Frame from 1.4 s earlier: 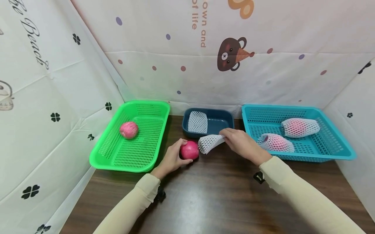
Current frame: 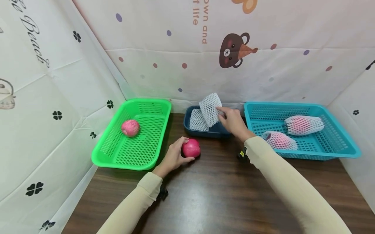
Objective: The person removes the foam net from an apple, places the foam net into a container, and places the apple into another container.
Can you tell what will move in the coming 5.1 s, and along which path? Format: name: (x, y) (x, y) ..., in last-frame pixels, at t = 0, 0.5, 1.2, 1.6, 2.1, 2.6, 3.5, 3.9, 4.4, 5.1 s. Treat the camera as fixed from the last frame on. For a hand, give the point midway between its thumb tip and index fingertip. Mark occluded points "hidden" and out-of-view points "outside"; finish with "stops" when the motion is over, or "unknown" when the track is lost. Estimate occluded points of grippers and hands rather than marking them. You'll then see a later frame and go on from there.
red apple: (191, 148) (191, 149) (191, 148) (191, 148) (191, 148) (193, 148) (194, 148) (193, 148) (192, 148) (188, 139)
white foam net: (211, 109) (213, 109) (216, 119) (218, 120) (219, 121) stops
left hand: (193, 151) (192, 151) (192, 151) (192, 151) (192, 150) (195, 147) (195, 148) (194, 149) (193, 148) (189, 141)
right hand: (219, 110) (220, 110) (222, 122) (225, 127) (226, 127) (226, 126) (219, 121) (210, 126) (203, 137) (198, 141)

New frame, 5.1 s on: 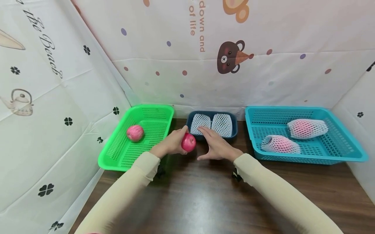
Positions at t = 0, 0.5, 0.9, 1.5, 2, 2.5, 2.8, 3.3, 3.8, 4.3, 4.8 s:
red apple: (188, 142) (176, 131) (164, 124) (151, 122) (149, 123) (150, 126) (151, 127) (152, 131) (152, 134) stops
left hand: (189, 144) (179, 131) (168, 124) (153, 124) (150, 125) (152, 127) (152, 130) (153, 132) (153, 136) stops
right hand: (198, 144) (195, 143) (191, 143) (183, 145) (178, 146) (172, 146) (170, 147) unknown

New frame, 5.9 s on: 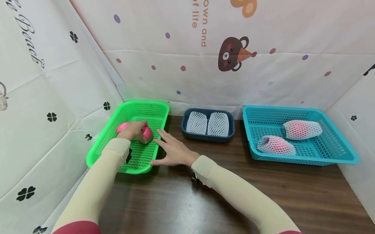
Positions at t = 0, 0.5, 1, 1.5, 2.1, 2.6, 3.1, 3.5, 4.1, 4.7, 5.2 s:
left hand: (147, 135) (147, 134) (151, 127) (150, 122) (152, 115) (160, 109) (181, 111) (196, 115) (219, 123) (240, 131) (253, 136)

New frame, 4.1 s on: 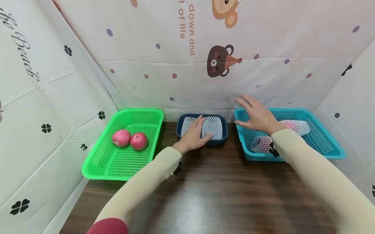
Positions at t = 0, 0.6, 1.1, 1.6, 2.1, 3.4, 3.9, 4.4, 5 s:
apple wrapped in foam net: (294, 127) (294, 127) (294, 127) (294, 127) (294, 127) (280, 126) (279, 126) stops
left hand: (211, 126) (231, 132) (244, 137) (248, 140) stops
right hand: (238, 111) (252, 112) (258, 113) (265, 115) (272, 117) (286, 128) (286, 128) unknown

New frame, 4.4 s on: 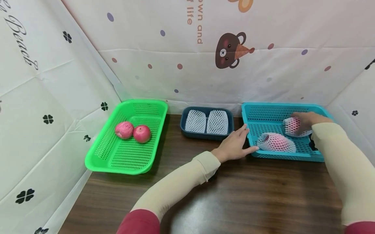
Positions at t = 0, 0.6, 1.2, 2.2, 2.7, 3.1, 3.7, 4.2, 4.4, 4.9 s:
apple wrapped in foam net: (296, 126) (296, 126) (296, 126) (297, 127) (300, 126) (304, 125) (303, 123) (301, 122) (299, 122) (298, 124)

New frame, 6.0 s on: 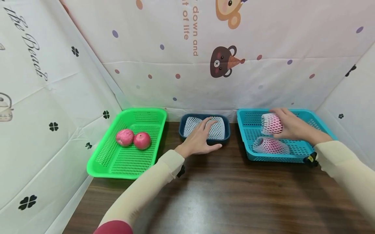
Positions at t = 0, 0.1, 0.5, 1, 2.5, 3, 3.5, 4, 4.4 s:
apple wrapped in foam net: (274, 124) (273, 124) (268, 124) (259, 125) (230, 135) (222, 138) (214, 140) (212, 143) (211, 145)
left hand: (220, 133) (220, 133) (219, 134) (217, 136) (205, 140) (201, 141) (199, 142) stops
right hand: (274, 123) (273, 124) (267, 124) (258, 125) (228, 135) (221, 137) (213, 140) (211, 144) (210, 146)

